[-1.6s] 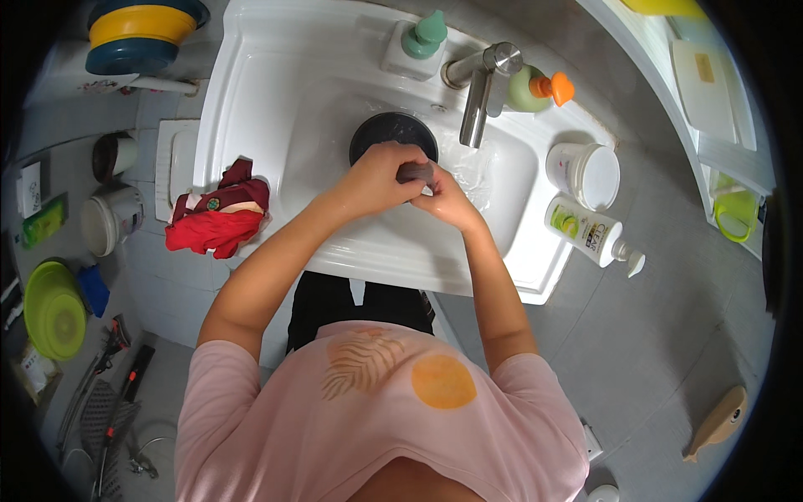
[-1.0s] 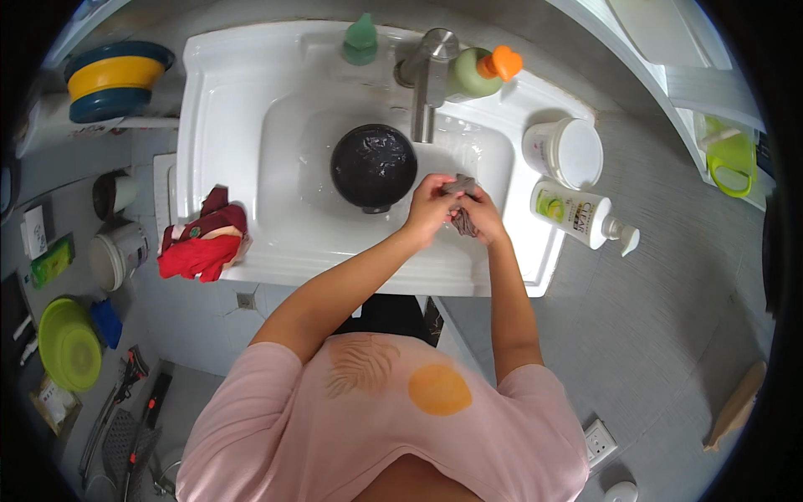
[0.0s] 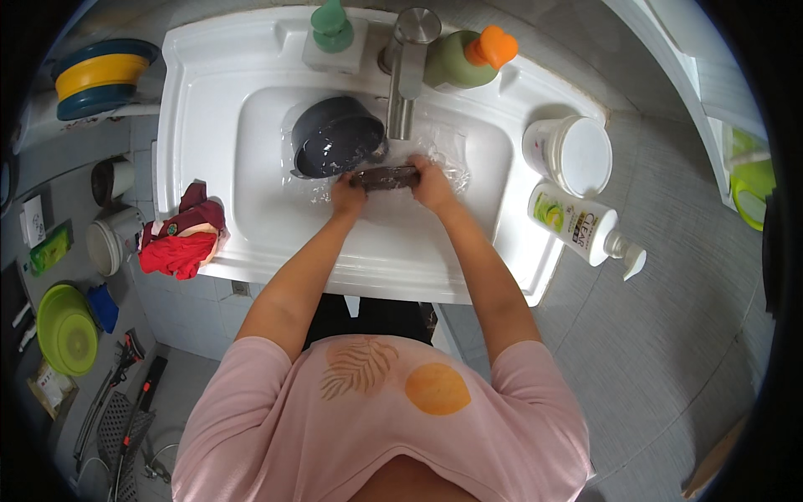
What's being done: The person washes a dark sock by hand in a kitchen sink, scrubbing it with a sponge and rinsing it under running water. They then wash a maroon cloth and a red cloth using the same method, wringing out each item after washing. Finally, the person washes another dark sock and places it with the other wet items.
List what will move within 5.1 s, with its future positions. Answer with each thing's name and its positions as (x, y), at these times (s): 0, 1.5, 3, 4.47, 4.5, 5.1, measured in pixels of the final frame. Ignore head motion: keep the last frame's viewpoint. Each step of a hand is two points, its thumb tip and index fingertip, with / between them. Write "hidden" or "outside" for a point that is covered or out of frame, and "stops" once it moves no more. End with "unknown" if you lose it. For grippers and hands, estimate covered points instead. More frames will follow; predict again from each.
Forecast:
gray-brown sock: (385, 178) hidden (398, 202) (404, 217) (421, 227) hidden
left hand: (355, 182)/(359, 176) (387, 172)/(395, 175) (395, 215)/(397, 199) (410, 170)/(428, 182) (421, 166)/(446, 181) (409, 174)/(417, 186)
right hand: (412, 180)/(410, 165) (377, 189)/(387, 183) (407, 192)/(390, 186) (395, 230)/(401, 247) (406, 242)/(415, 261) (377, 224)/(377, 224)

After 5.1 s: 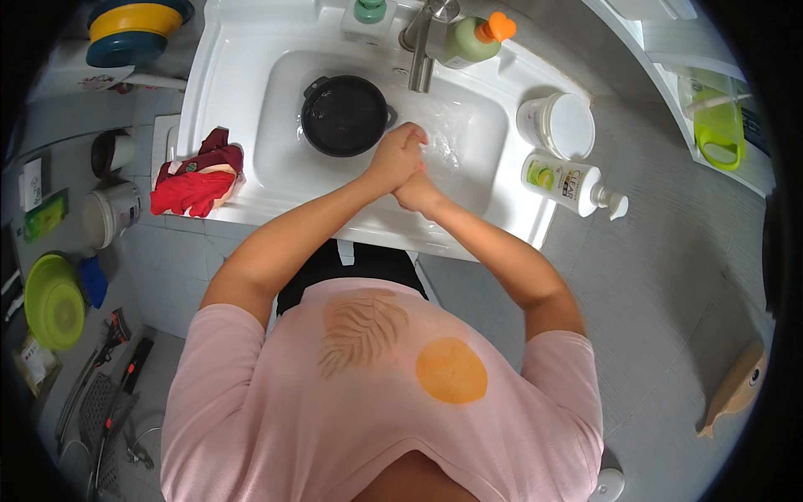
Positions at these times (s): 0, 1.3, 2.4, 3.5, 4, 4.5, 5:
gray-brown sock: hidden (282, 143) (207, 200) (191, 197) (188, 200) (230, 214) (152, 177)
left hand: (415, 129)/(422, 140) (254, 182)/(247, 148) (96, 237)/(98, 228) (171, 223)/(161, 205) (147, 205)/(144, 194) (231, 260)/(242, 218) (182, 206)/(175, 194)
right hand: (383, 178)/(382, 179) (278, 163)/(292, 185) (289, 186)/(282, 172) (175, 188)/(170, 167) (199, 210)/(170, 158) (190, 203)/(152, 158) (364, 137)/(370, 138)

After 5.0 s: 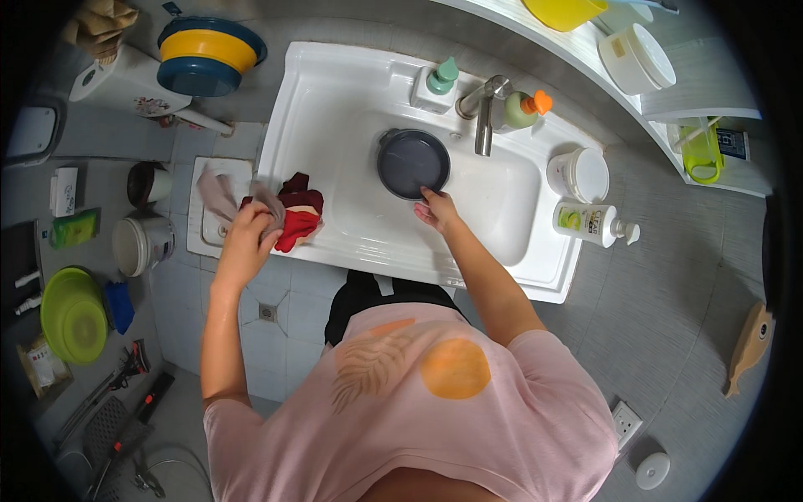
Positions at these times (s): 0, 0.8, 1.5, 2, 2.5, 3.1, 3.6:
gray-brown sock: (241, 201) (269, 194) (264, 203) (245, 203) (222, 241) (238, 294) hidden
dark gray plastic basin: (413, 163) (452, 196) (334, 100) (321, 98) stops
red cloth: (296, 228) (296, 228) (296, 228) (259, 215) (279, 222) (254, 233) (252, 298)
maroon and beige cloth: (301, 196) (301, 196) (301, 196) (301, 196) (301, 196) (301, 196) (276, 210)
left hand: (276, 233)/(269, 221) (272, 225)/(268, 213) (241, 252)/(241, 247) (250, 253)/(231, 229) (205, 264)/(192, 249) (226, 296)/(228, 276) (244, 295)/(224, 277)
right hand: (425, 192)/(428, 194) (433, 212)/(426, 223) (356, 117)/(374, 110) (273, 231)/(264, 215) (270, 222)/(260, 202) (267, 250)/(257, 226) (286, 229)/(272, 196)

